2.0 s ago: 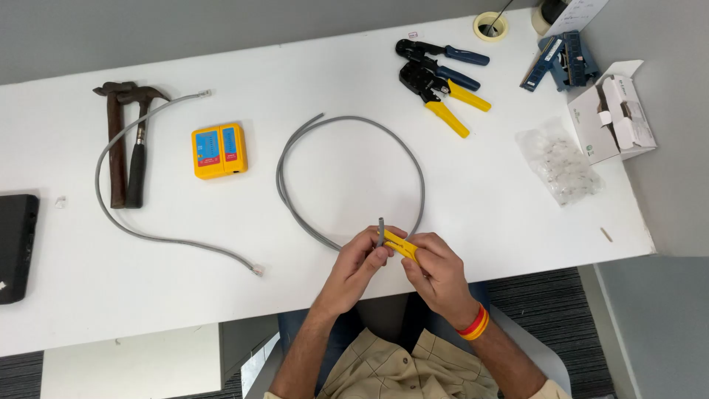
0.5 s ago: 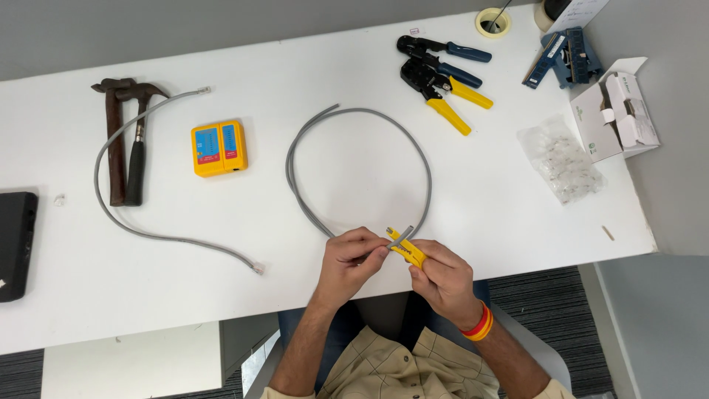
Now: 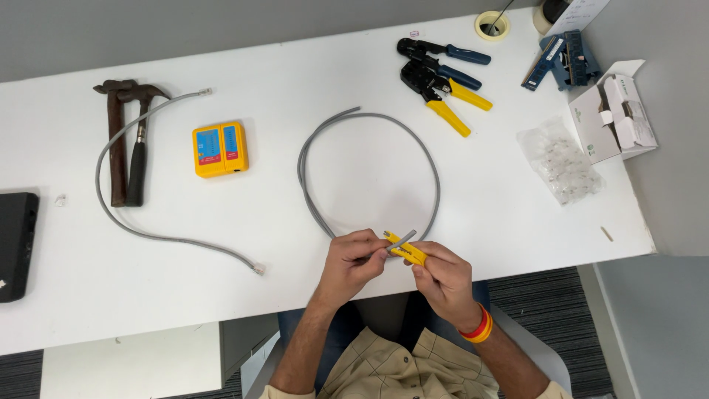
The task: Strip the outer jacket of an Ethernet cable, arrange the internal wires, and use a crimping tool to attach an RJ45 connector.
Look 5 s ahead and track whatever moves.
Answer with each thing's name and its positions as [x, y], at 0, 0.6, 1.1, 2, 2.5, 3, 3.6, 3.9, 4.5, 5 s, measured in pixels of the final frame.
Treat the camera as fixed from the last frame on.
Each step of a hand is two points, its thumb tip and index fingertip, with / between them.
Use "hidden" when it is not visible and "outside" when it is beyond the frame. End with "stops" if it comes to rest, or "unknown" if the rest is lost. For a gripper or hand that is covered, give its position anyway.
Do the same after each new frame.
small yellow cable stripper: [405, 249] [405, 251] [410, 242] [407, 238] [408, 237] [403, 229] [404, 232] [396, 223] [399, 228] [394, 236]
left hand: [386, 252]/[395, 245] [388, 255]/[396, 255] [393, 244]/[395, 236] [398, 234]/[398, 224] [396, 231]/[395, 223] [393, 232]/[393, 225] [391, 243]/[398, 238] [386, 237]/[389, 230] [386, 244]/[391, 236] [379, 237]/[384, 227]
right hand: [412, 264]/[416, 271] [411, 265]/[415, 270] [411, 265]/[418, 259] [406, 270]/[403, 266] [410, 266]/[410, 270] [408, 249]/[397, 261] [432, 228]/[390, 215] [423, 231]/[381, 214] [429, 222]/[383, 209] [423, 263]/[383, 251]

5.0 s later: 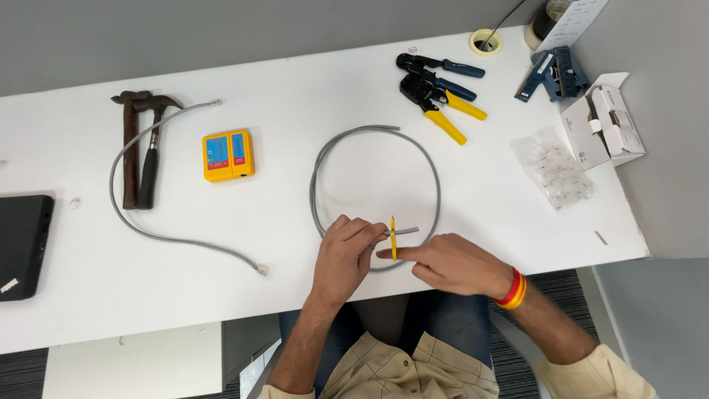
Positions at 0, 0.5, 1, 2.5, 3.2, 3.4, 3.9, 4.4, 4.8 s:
coiled gray Ethernet cable: [439, 186] [439, 180] [440, 185] [446, 186] [444, 186] [447, 176] [445, 173] [450, 188] [451, 189]
small yellow cable stripper: [393, 238] [398, 228] [394, 241] [395, 243] [394, 243] [396, 217] [400, 218] [397, 225] [396, 223]
right hand: [421, 264]/[382, 253] [421, 219]/[379, 204] [418, 273]/[378, 262] [416, 268]/[372, 249] [420, 267]/[377, 245] [420, 217]/[383, 193] [423, 216]/[380, 191] [398, 244]/[397, 239] [400, 237]/[407, 253]

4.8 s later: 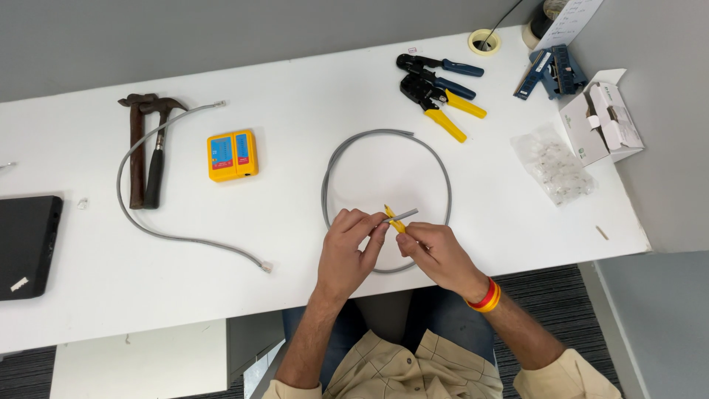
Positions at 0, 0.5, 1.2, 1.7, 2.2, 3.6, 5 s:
coiled gray Ethernet cable: [450, 188] [453, 187] [452, 186] [445, 184] [449, 185] [436, 181] [429, 186]
small yellow cable stripper: [397, 223] [397, 224] [407, 224] [415, 212] [414, 220] stops
left hand: [387, 227]/[385, 217] [389, 229]/[385, 217] [379, 221]/[376, 210] [376, 221]/[376, 215] [394, 234]/[392, 229] [386, 233]/[395, 215] [374, 235]/[386, 225]
right hand: [400, 237]/[408, 252] [400, 238]/[406, 250] [413, 238]/[399, 252] [419, 227]/[428, 224] [408, 219]/[399, 220] [425, 213]/[417, 207] [478, 20]/[482, 18]

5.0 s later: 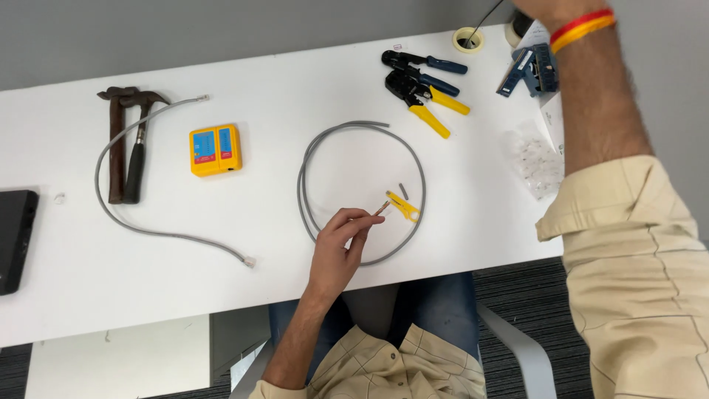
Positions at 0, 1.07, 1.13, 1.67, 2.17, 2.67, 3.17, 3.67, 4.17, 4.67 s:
coiled gray Ethernet cable: [423, 181] [406, 149] [396, 142] [388, 163] [399, 157] [399, 155] [400, 153] [406, 149] [410, 151] [417, 154]
left hand: [368, 228]/[381, 218] [472, 324]/[456, 308] [514, 370]/[491, 349] unknown
right hand: [475, 14]/[480, 13] [385, 162]/[384, 170] [382, 156]/[381, 162] [377, 188]/[378, 193] [382, 193]/[381, 197] [383, 200]/[379, 202] [382, 197]/[378, 198] [384, 193]/[377, 194] [385, 198]/[382, 191] [391, 201]/[391, 194]

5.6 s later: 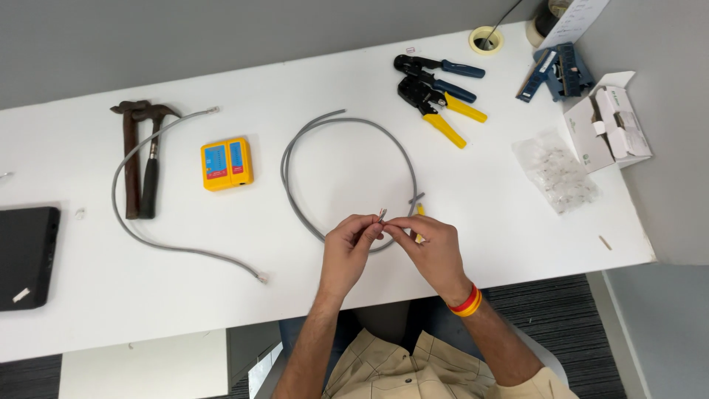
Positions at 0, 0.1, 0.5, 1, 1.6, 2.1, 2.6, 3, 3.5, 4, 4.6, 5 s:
left hand: [379, 226]/[383, 220] [380, 226]/[386, 220] [379, 230]/[389, 229] [372, 231]/[380, 226] [381, 241]/[383, 227] [382, 238]/[383, 227] [379, 235]/[380, 223] [376, 235]/[376, 222] [380, 241]/[389, 236] [383, 239]/[387, 233] [374, 234]/[381, 234] [368, 239]/[370, 237]
right hand: [388, 229]/[388, 221] [389, 232]/[391, 223] [390, 253]/[388, 247] [437, 190]/[441, 168] [393, 232]/[395, 214] [392, 226]/[394, 214] [395, 237]/[396, 226] [387, 250]/[390, 236] [392, 237]/[387, 224] [392, 237]/[386, 227] [393, 236]/[389, 227] [396, 234]/[391, 228]

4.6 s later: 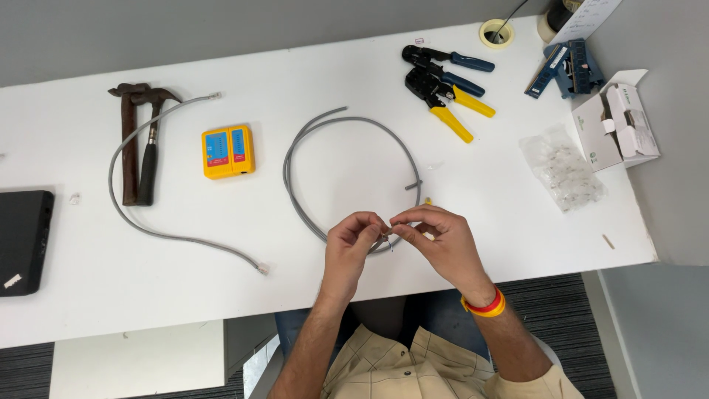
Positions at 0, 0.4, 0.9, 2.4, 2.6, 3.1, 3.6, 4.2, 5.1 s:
coiled gray Ethernet cable: [417, 172] [420, 174] [421, 174] [444, 184] [446, 185] [444, 183] [444, 183] [451, 181] [451, 181]
left hand: [377, 226]/[384, 227] [371, 231]/[373, 229] [385, 238]/[390, 233] [390, 271]/[396, 266] [391, 275]/[392, 270] [388, 255]/[384, 252] [383, 251]/[386, 248] [371, 250]/[376, 252] [382, 251]/[388, 253]
right hand: [397, 229]/[393, 220] [400, 227]/[395, 221] [402, 229]/[393, 221] [408, 260]/[405, 260] [398, 253]/[395, 253] [399, 230]/[388, 231] [399, 241]/[393, 235] [399, 249]/[394, 249] [400, 242]/[398, 242]

